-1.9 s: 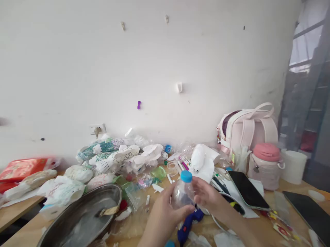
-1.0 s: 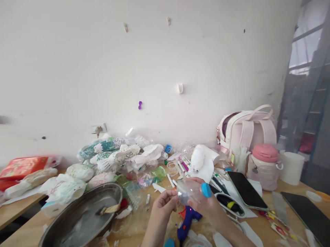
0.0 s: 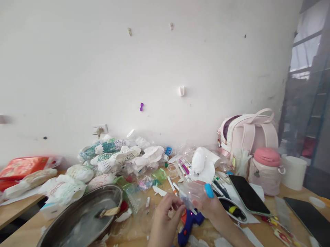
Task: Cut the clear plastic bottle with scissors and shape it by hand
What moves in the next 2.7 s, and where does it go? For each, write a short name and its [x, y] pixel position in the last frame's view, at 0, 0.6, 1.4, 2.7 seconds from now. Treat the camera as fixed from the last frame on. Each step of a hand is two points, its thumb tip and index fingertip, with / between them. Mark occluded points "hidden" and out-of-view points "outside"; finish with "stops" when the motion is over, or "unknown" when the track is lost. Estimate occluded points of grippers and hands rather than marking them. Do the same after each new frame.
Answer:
clear plastic bottle top with blue cap: [195, 193] [194, 195] [192, 195] [166, 189]
large silver scissors: [224, 206] [224, 206] [224, 206] [215, 194]
left hand: [182, 205]/[181, 210] [178, 209]/[181, 205] [182, 204]/[177, 191] [171, 194]/[166, 187]
right hand: [192, 201]/[192, 184] [193, 204]/[190, 186] [196, 203]/[187, 186] [216, 199]/[216, 202]

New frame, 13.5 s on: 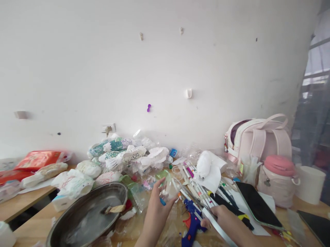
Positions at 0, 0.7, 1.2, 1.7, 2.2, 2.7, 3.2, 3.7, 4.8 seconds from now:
clear plastic bottle top with blue cap: [168, 189] [166, 188] [162, 185] [165, 189] [168, 190] [166, 190] [167, 189] [165, 188] [167, 190]
left hand: [173, 195]/[165, 180] [171, 191]/[164, 181] [166, 187]/[159, 180] [171, 191]/[165, 183] [172, 194]/[165, 185] [172, 193]/[165, 184] [171, 193]/[164, 183] stops
right hand: [201, 222]/[207, 227] [206, 221]/[204, 226] [211, 220]/[206, 215] [203, 225]/[208, 218] [201, 225]/[208, 223] [201, 226]/[207, 226] [198, 223]/[206, 227] [197, 222]/[204, 229] unknown

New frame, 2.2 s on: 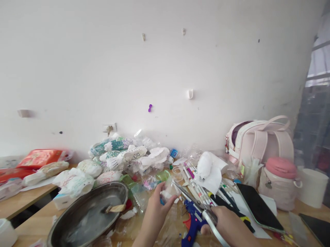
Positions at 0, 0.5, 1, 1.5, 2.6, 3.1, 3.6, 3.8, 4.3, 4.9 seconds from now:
left hand: [173, 194]/[166, 185] [173, 193]/[165, 184] [171, 193]/[164, 184] [169, 193]/[163, 182] [170, 195]/[167, 179] [167, 193]/[166, 177] [168, 194]/[164, 178] [169, 192]/[162, 180] [166, 190]/[161, 181] [171, 194]/[164, 181]
right hand: [202, 226]/[208, 225] [201, 227]/[207, 228] [198, 224]/[206, 228] [198, 223]/[204, 230] unknown

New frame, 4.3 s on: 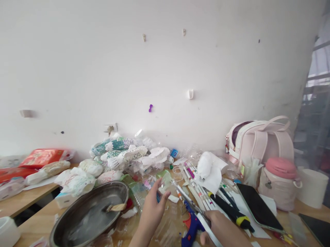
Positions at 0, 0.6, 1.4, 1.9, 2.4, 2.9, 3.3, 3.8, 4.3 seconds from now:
clear plastic bottle top with blue cap: [164, 186] [168, 189] [168, 187] [168, 189] [170, 189] [169, 188] [168, 193] [166, 189] [168, 190]
left hand: [167, 190]/[161, 181] [171, 194]/[165, 181] [169, 194]/[164, 180] [169, 196]/[165, 181] [170, 196]/[166, 183] [170, 196]/[166, 182] [169, 187]/[171, 189] [172, 194]/[167, 182] [173, 195]/[164, 180]
right hand: [207, 226]/[202, 233] [206, 226]/[200, 227] [203, 224]/[203, 231] [205, 226]/[200, 223] [200, 229]/[201, 225] [199, 227]/[201, 225] [201, 227]/[204, 230] [208, 231]/[204, 228] [198, 227]/[202, 225]

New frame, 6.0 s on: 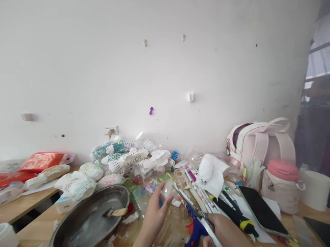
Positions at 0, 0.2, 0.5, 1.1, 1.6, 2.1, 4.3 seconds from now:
clear plastic bottle top with blue cap: [167, 193] [169, 194] [170, 193] [169, 192] [166, 202] [167, 200] [167, 204]
right hand: [208, 232]/[202, 231] [205, 233]/[203, 228] [204, 228]/[205, 226] [203, 229]/[205, 228] [211, 227]/[210, 233] [212, 243]/[214, 242] unknown

